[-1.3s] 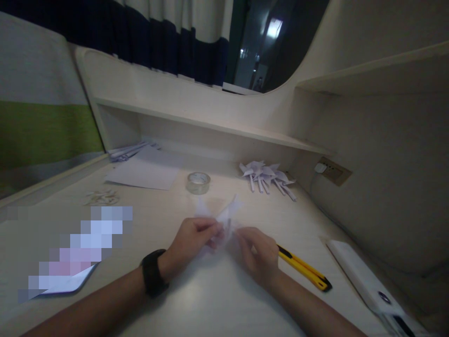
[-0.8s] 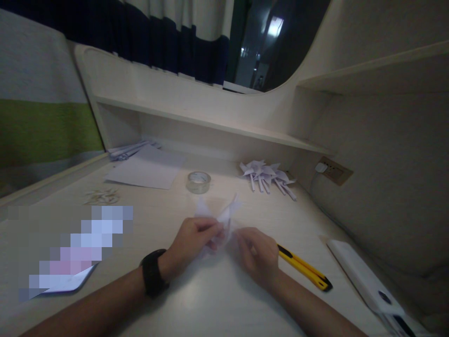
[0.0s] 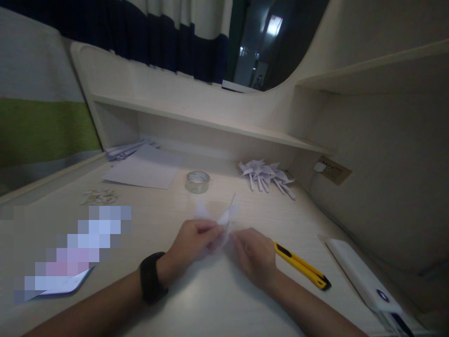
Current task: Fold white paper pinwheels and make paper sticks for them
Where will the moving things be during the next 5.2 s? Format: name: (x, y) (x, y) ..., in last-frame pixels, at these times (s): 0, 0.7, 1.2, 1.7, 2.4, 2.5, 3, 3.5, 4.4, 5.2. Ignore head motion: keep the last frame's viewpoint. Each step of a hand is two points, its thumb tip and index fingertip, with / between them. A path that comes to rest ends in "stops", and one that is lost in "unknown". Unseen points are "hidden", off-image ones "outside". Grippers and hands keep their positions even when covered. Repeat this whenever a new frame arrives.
left hand: (224, 227)/(223, 241) (221, 230)/(215, 250) (221, 231)/(216, 250) (225, 226)/(217, 243) (224, 227)/(217, 243) (223, 227)/(216, 245) (223, 231)/(217, 247) (223, 228)/(214, 247) (224, 229)/(217, 248) (225, 229)/(221, 243)

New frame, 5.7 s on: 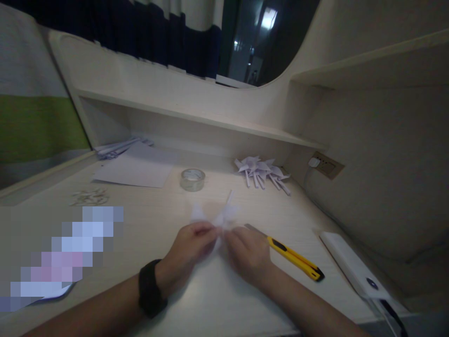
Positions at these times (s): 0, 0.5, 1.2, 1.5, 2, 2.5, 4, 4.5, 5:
white paper pinwheel: (216, 222) (220, 223) (223, 228) (222, 229) (222, 226) (221, 228) (220, 240) (220, 242) (219, 238)
left hand: (222, 229)/(216, 239) (223, 228)/(215, 234) (220, 233)/(215, 232) (218, 231)/(213, 229) (215, 234)/(214, 230) (214, 229)/(215, 225) (193, 246)/(195, 245) (190, 259)/(202, 254) (193, 256)/(203, 263)
right hand: (230, 240)/(225, 236) (228, 235)/(228, 227) (226, 235)/(230, 227) (229, 235)/(231, 225) (231, 241)/(225, 239) (229, 246)/(220, 244) (240, 235)/(232, 233) (240, 235)/(232, 233) (240, 232)/(234, 230)

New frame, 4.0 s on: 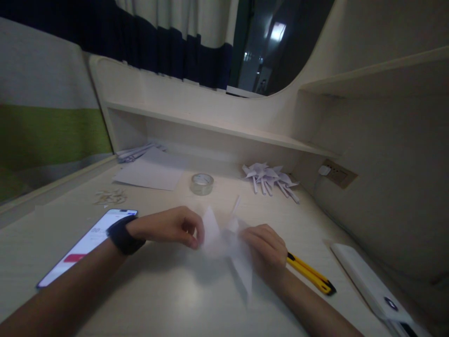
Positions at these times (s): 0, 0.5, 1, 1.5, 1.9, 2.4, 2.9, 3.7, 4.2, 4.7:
left hand: (202, 248)/(204, 247) (199, 260)/(210, 257) (202, 258)/(211, 265) (216, 237)/(215, 239) (219, 243)/(220, 240) (222, 240)/(217, 235) (223, 238)/(218, 234) stops
right hand: (248, 240)/(239, 238) (247, 240)/(240, 238) (248, 237)/(242, 235) (248, 238)/(240, 236) (244, 239)/(236, 238) (240, 236)/(235, 239) stops

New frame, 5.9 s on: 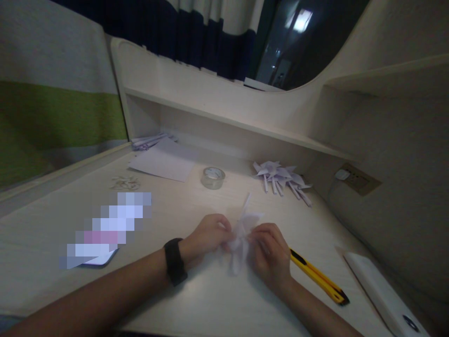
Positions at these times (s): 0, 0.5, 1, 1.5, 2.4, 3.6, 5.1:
white paper pinwheel: (240, 237) (241, 235) (248, 220) (250, 219) (249, 220) (250, 222) (237, 214)
left hand: (236, 236)/(231, 232) (235, 228)/(231, 224) (244, 230)/(236, 224) (246, 232)/(236, 220) (242, 234)/(238, 225) (240, 238)/(239, 231) (239, 225)/(246, 216)
right hand: (253, 239)/(250, 240) (256, 238)/(252, 238) (264, 233)/(260, 232) (257, 237)/(254, 235) (250, 242)/(251, 237) (252, 240)/(259, 235) (254, 214)/(252, 215)

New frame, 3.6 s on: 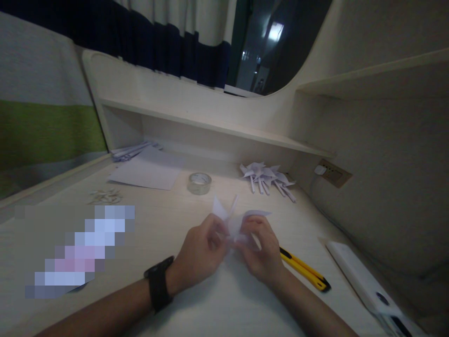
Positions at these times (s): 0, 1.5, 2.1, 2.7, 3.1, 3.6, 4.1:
white paper pinwheel: (234, 224) (222, 217) (226, 215) (227, 217) (227, 218) (229, 220) (232, 222)
left hand: (226, 240)/(224, 233) (223, 227)/(230, 218) (221, 225)/(228, 223) (225, 228)/(231, 221) (223, 229)/(230, 221) (226, 237)/(233, 224) (230, 246)/(238, 221)
right hand: (237, 241)/(242, 235) (237, 215)/(236, 217) (238, 223)/(232, 219) (240, 224)/(235, 221) (240, 224)/(235, 222) (241, 226)/(237, 226) (245, 226)/(240, 226)

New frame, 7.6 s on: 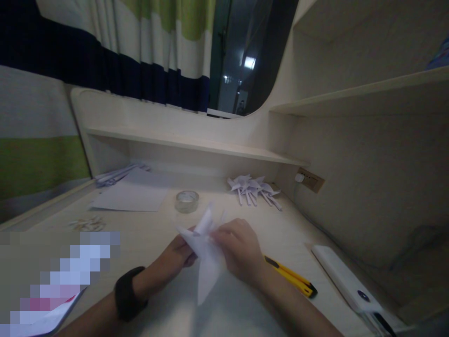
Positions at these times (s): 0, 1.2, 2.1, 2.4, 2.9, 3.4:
white paper pinwheel: (204, 247) (256, 205) (249, 212) (249, 212) (244, 217) (232, 214)
rolled white paper stick: (221, 217) (211, 230) (203, 223) (181, 237) stops
left hand: (205, 237)/(205, 246) (222, 215)/(220, 214) (214, 249)/(223, 249) (211, 247)/(217, 245) (199, 221)/(202, 219) (199, 223)/(202, 218)
right hand: (221, 239)/(212, 240) (255, 217)/(253, 212) (247, 219)/(245, 214) (248, 221)/(245, 215) (240, 224)/(239, 217) (228, 227)/(226, 220)

